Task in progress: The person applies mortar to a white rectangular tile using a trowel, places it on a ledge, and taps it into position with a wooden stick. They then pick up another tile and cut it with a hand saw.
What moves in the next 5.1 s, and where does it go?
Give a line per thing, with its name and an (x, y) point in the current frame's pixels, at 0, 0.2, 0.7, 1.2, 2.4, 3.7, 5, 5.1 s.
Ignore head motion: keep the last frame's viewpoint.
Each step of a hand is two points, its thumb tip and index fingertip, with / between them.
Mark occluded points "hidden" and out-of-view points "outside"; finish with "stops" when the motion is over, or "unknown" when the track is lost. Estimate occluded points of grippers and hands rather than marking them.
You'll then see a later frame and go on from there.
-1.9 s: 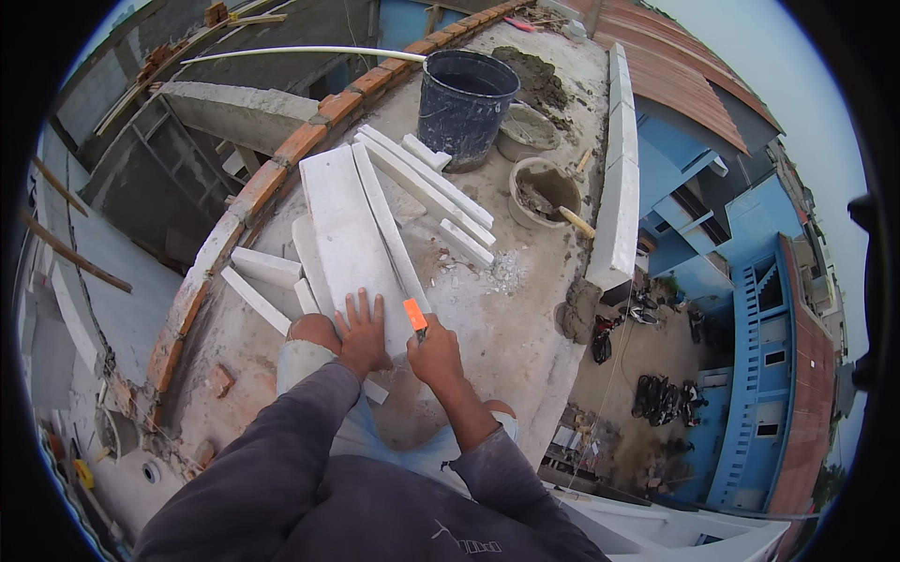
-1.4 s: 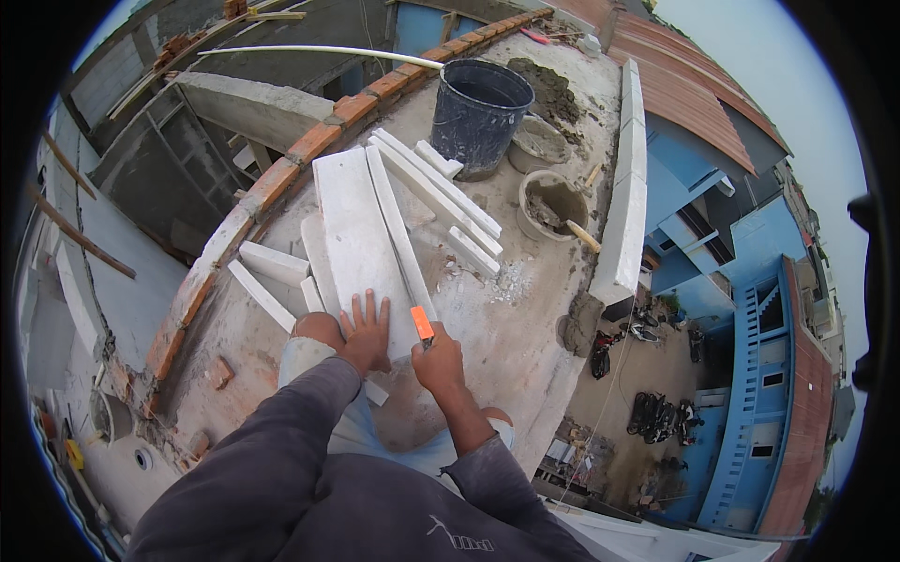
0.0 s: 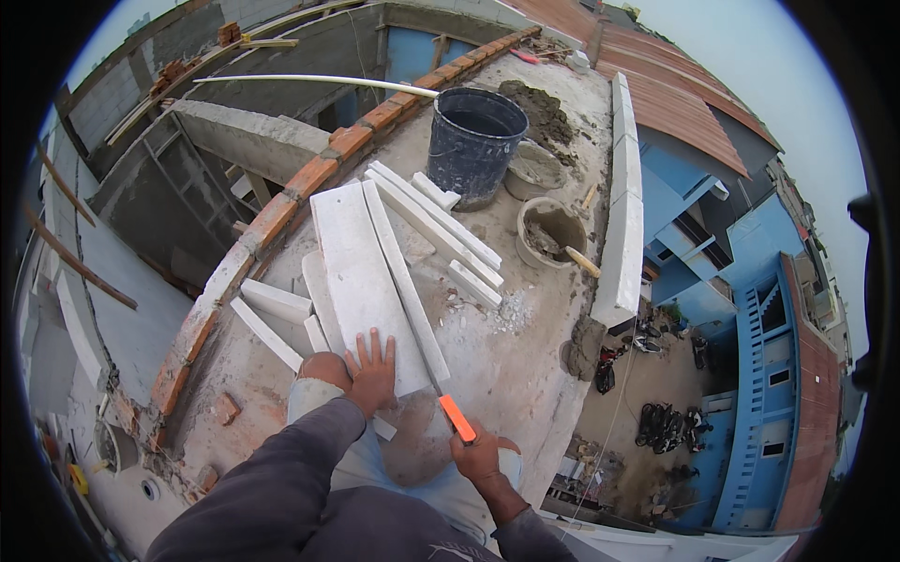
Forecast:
hand saw with orange handle: (443, 398) (441, 404) (439, 384) (432, 368) (447, 385) (442, 384) (431, 358) (441, 380)
right hand: (459, 445)/(461, 431) (452, 449)/(456, 435) (448, 427)/(453, 411) (441, 405)/(446, 395) (452, 416)/(474, 412) (449, 410)/(471, 403) (437, 384)/(458, 378) (448, 409)/(470, 403)

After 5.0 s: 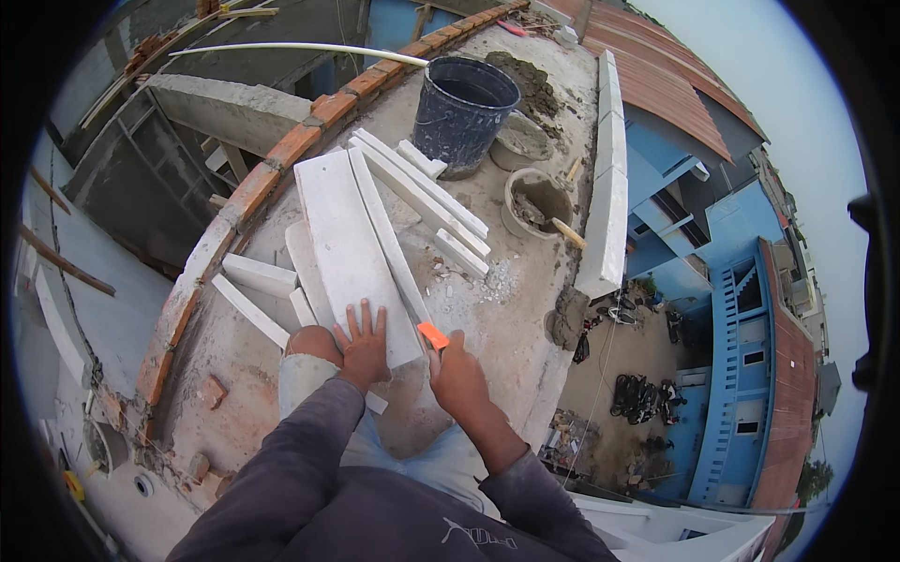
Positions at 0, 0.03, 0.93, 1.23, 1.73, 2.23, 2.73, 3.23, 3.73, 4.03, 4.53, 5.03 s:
hand saw with orange handle: (425, 329) (435, 351) (421, 316) (441, 353) (431, 351) (429, 349) (429, 341) (433, 359) (430, 367) (466, 440) stops
right hand: (431, 356)/(452, 349) (444, 381)/(465, 374) (425, 342)/(443, 338) (449, 381)/(468, 375) (443, 394)/(461, 388) (441, 396)/(456, 389) (443, 383)/(454, 375) (446, 405)/(461, 400) (438, 415)/(451, 406) (472, 489)/(487, 477) (468, 482)/(481, 473) (469, 481)/(483, 474)

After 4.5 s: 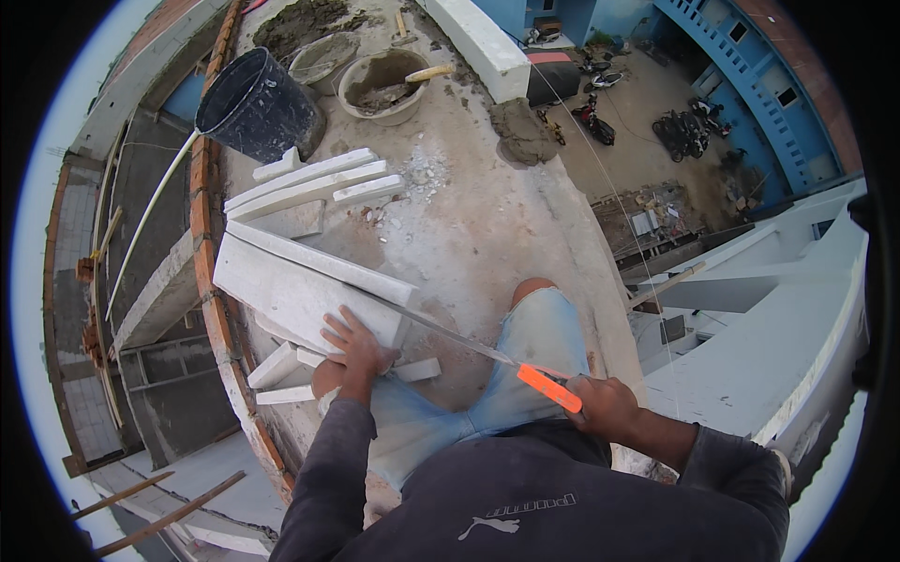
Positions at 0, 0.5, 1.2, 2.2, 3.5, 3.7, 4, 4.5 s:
hand saw with orange handle: (495, 355) (497, 357) (398, 306) (401, 304) (434, 313) (427, 319) (381, 298) (365, 294)
right hand: (534, 389)/(540, 371) (532, 391)/(540, 373) (442, 337)/(443, 316) (446, 324)/(446, 310) (496, 356)/(496, 333) (489, 360)/(487, 334) (419, 314)/(413, 300) (400, 307)/(395, 297)

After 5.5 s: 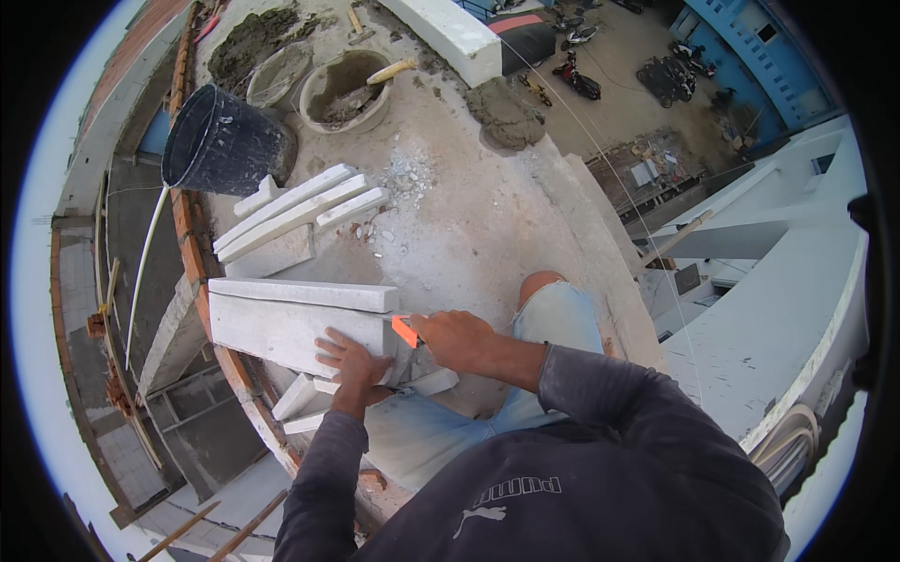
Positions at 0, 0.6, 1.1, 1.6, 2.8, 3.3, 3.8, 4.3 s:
hand saw with orange handle: (398, 325) (450, 327) (442, 297) (447, 266) stops
trowel with wooden handle: (363, 87) (363, 87) (363, 87) (363, 87) (363, 87) (363, 88) (391, 87) (457, 128)
right hand: (443, 345)/(435, 333) (514, 359)/(507, 345) (486, 334)/(486, 318) (528, 381)/(530, 356) (418, 246)/(417, 221) (394, 77)/(398, 62) (428, 123)/(433, 108) (464, 175)/(475, 170)

